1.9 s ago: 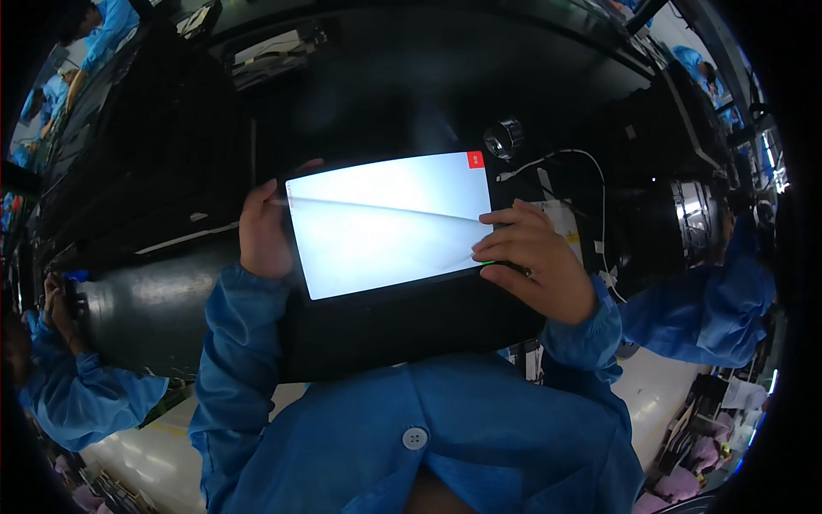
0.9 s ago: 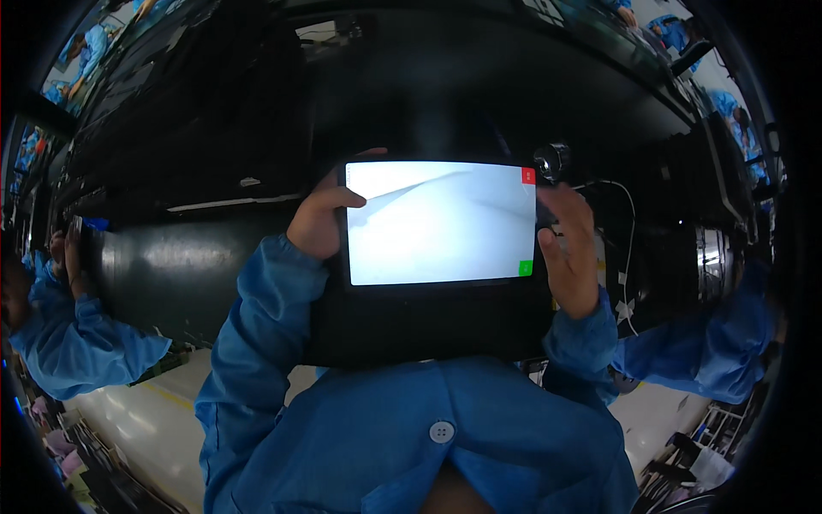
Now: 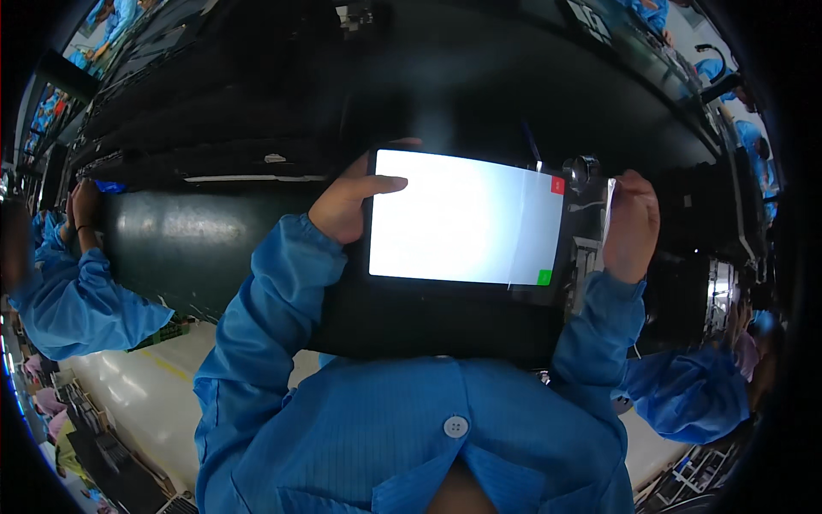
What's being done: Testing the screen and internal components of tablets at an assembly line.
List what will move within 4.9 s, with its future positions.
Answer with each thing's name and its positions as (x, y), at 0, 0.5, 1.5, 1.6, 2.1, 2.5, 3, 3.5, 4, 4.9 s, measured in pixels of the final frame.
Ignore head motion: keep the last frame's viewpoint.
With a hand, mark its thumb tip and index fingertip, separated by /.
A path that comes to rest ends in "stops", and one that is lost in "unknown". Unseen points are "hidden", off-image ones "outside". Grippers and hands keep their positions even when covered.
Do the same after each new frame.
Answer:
tablet with open back: (465, 217) (463, 220) (462, 221) (463, 221) (460, 221) (448, 218) (428, 214) (428, 211) (426, 202) (439, 209)
black adapter cable: hidden hidden hidden hidden (585, 228) (569, 222) (538, 223) (533, 231) (533, 220) (572, 241)
black computer mouse: hidden hidden hidden hidden hidden hidden (660, 299) (660, 299) (660, 299) (642, 289)
left hand: (407, 182)/(418, 147) (370, 137)/(411, 143) (365, 139)/(412, 144) (367, 139)/(414, 145) (353, 131)/(407, 141) (333, 133)/(383, 138) (323, 127)/(362, 128) (328, 125)/(363, 130) (332, 120)/(368, 124) (342, 125)/(382, 130)
right hand: (624, 194)/(623, 187) (502, 245)/(496, 214) (489, 310)/(502, 307) (486, 311)/(501, 309) (588, 224)/(593, 216) (583, 235)/(581, 214) (568, 231)/(567, 216) (560, 240)/(558, 230) (557, 239)/(554, 229) (642, 288)/(650, 274)

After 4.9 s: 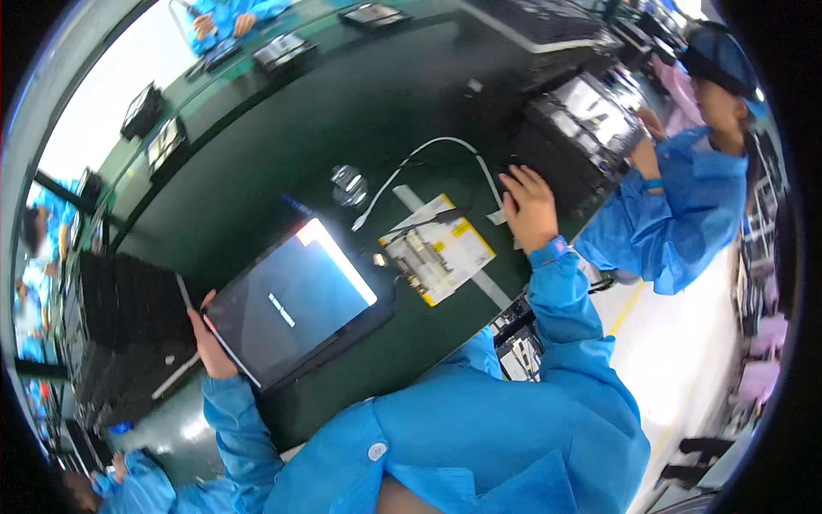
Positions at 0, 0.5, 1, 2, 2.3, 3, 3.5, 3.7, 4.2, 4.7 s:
black adapter cable: (408, 229) (408, 229) (408, 229) (408, 229) (408, 229) (408, 229) (381, 248) (376, 252) (371, 231) (363, 251)
metal tally counter: (348, 184) (346, 182) (352, 180) (365, 176) stops
black computer mouse: (516, 193) (516, 196) (516, 198) (494, 183) (524, 184) (489, 191) (519, 195) stops
right hand: (511, 194)/(505, 177) (363, 198)/(353, 192) (297, 217)/(300, 194) (472, 180)/(471, 168) (505, 182)/(503, 169) (467, 188)/(457, 174) (368, 258)/(356, 244) (364, 261)/(355, 248) (366, 242)/(359, 220) (356, 249)/(356, 250)

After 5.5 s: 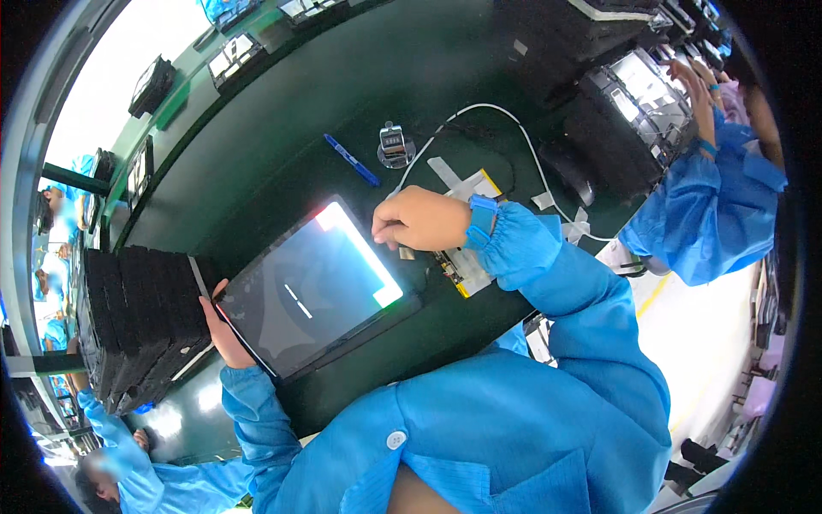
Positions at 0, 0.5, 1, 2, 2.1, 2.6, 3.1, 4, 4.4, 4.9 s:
black adapter cable: (389, 231) (437, 214) (437, 214) (409, 231) (405, 234) (402, 236) (419, 207) (448, 160) hidden hidden
right hand: (379, 239)/(382, 238) (549, 157)/(543, 139) (561, 159)/(560, 142) (401, 242)/(388, 227) (399, 252)/(390, 235) (398, 254)/(382, 237) (399, 197)/(388, 158) (437, 169)/(430, 151) (426, 190)/(418, 176) (411, 216)/(403, 206)

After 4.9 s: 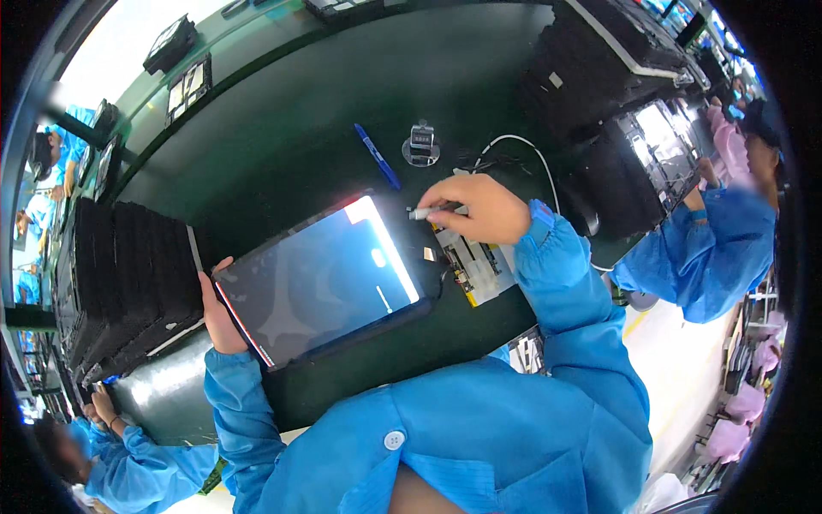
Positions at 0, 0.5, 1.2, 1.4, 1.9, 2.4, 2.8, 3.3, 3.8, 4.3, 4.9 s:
right hand: (434, 219)/(426, 208) (424, 248)/(421, 240) (421, 243)/(411, 237) (420, 243)/(410, 237) (420, 244)/(412, 238) (418, 241)/(412, 234) (420, 239)/(411, 232) (415, 239)/(407, 231) (421, 251)/(410, 199) (425, 250)/(405, 187) (423, 243)/(418, 227)

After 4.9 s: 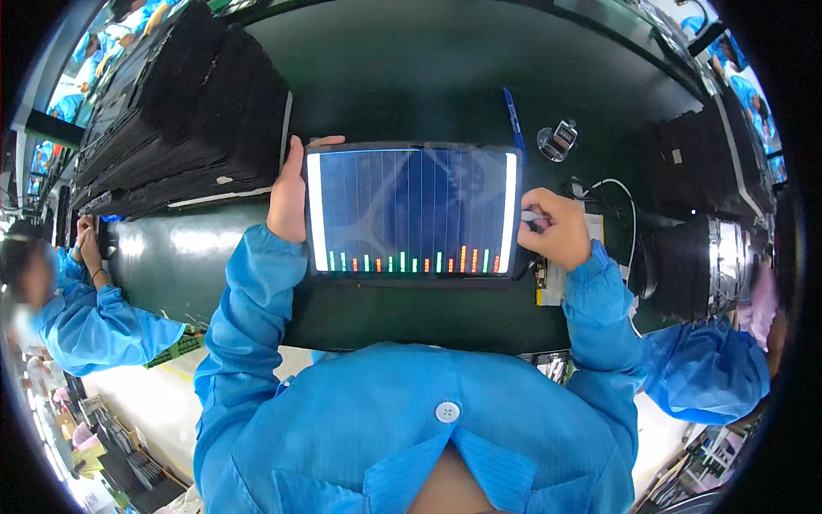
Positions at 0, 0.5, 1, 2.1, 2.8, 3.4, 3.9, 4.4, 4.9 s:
tablet with open back: (414, 211) (417, 207) (419, 207) (408, 214) (407, 212) (403, 224) (436, 255) (417, 221) (403, 211)
white tape backing strip: hidden hidden hidden hidden hidden hidden (555, 204) (541, 141) (481, 127)
left hand: (294, 139)/(341, 140) (299, 138)/(348, 138) (300, 138)/(348, 140) (294, 140)/(336, 138) (297, 142)/(335, 139) (294, 201)/(287, 166) (352, 348)/(381, 377) (325, 259)/(359, 234) (503, 255)/(526, 214)
right hand: (519, 225)/(523, 208) (523, 228)/(522, 211) (559, 187)/(576, 139) (567, 249)/(574, 199) (543, 266)/(557, 204) (539, 255)/(561, 199) (542, 230)/(547, 171) (539, 173)/(534, 164) (513, 81)/(515, 71)

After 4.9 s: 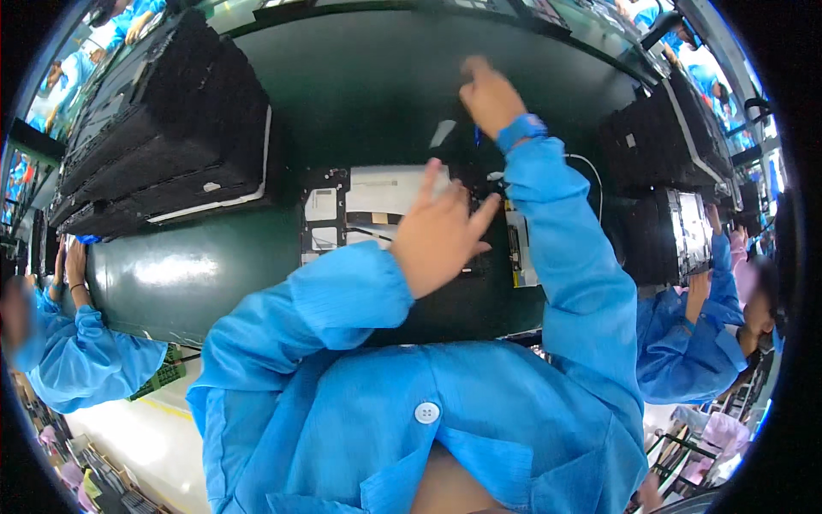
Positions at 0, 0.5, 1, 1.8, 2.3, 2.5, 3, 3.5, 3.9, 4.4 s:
tablet with open back: (379, 212) (392, 213) (391, 205) (384, 158) (367, 75) (363, 65) (331, 34) (331, 34) (331, 34) hidden
tablet with open back: (116, 90) (116, 90) (116, 90) (116, 90) (116, 90) (116, 90) (116, 90) (136, 97) (125, 92) (280, 134)
blue pen: (478, 132) (535, 226) (521, 224) (549, 204) (532, 145) stops
left hand: (476, 244)/(493, 203) (422, 275)/(439, 229) (421, 261)/(437, 215) (412, 198)/(426, 159) (391, 94)/(399, 75) (378, 88)/(387, 69) (397, 100)/(414, 35) (61, 184)/(58, 186) (63, 190)/(50, 182) (51, 256)/(51, 199)
right hand: (470, 88)/(472, 78) (521, 204)/(481, 218) (465, 213)/(485, 221) (514, 176)/(526, 175) (550, 139)/(537, 119) (533, 151)/(512, 121) (537, 144)/(522, 108) (195, 68)/(249, 30) (155, 68)/(212, 21) (536, 151)/(479, 42)

